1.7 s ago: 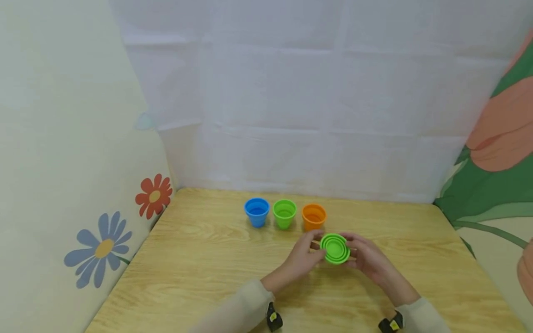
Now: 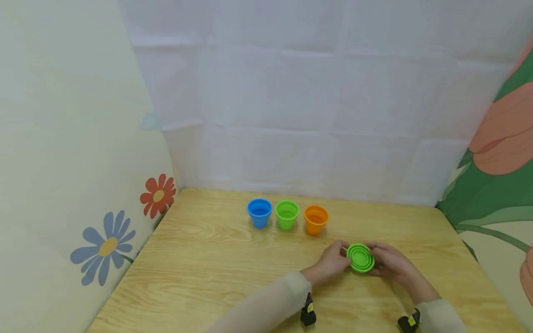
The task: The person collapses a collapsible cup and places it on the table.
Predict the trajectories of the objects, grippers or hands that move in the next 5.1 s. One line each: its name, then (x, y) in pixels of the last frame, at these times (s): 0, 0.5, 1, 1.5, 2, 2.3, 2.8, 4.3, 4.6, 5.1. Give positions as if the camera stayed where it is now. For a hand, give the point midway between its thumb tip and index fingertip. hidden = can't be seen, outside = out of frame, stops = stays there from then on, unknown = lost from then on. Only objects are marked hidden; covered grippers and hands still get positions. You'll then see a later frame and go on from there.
orange collapsible cup: (316, 220) (316, 220) (316, 220) (316, 220) (316, 220) (316, 220) (316, 219) (315, 238) (313, 243) (310, 250)
left hand: (332, 253) (332, 253) (331, 251) (318, 237) (303, 230) (298, 229) (296, 222) (298, 224) (295, 229) (290, 235)
right hand: (346, 247) (348, 247) (352, 243) (343, 230) (326, 221) (319, 216) (307, 215) (306, 226) (304, 232) (300, 238)

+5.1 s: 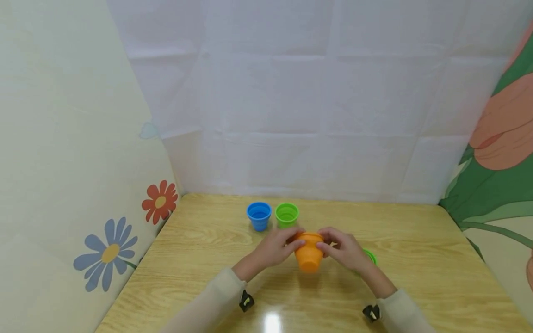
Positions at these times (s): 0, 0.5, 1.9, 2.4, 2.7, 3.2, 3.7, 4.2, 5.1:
orange collapsible cup: (309, 252) (308, 256) (305, 253) (306, 255) (310, 259) (309, 264) (305, 260) stops
left hand: (289, 236) (287, 243) (284, 242) (286, 246) (287, 248) (288, 252) (282, 248) stops

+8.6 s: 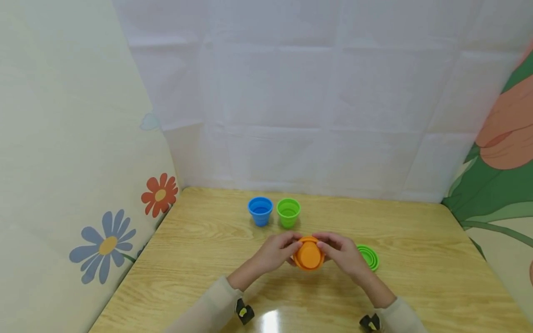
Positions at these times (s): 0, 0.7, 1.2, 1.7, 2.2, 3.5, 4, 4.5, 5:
left hand: (287, 240) (287, 241) (289, 245) (287, 249) (287, 252) (287, 249) (288, 242) stops
right hand: (298, 237) (299, 240) (299, 242) (294, 247) (293, 252) (294, 248) (297, 243) stops

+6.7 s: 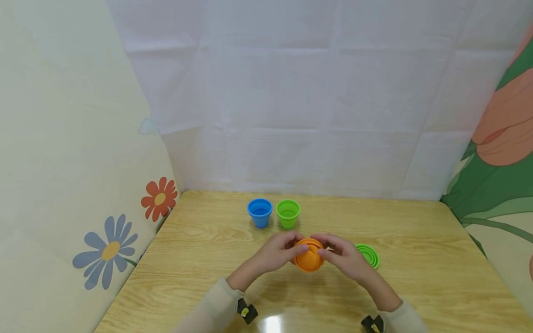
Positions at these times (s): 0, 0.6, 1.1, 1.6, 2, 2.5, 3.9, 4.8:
left hand: (290, 244) (288, 239) (289, 240) (292, 245) (292, 248) (293, 245) (288, 246) (294, 255)

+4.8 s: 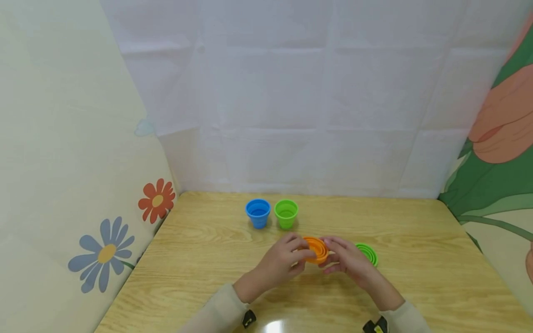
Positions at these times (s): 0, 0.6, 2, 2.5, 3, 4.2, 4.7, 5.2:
left hand: (292, 255) (296, 262) (292, 245) (293, 248) (295, 249) (289, 250) (283, 241) (268, 221)
right hand: (304, 238) (306, 239) (311, 241) (310, 246) (311, 246) (308, 249) (309, 238) (295, 223)

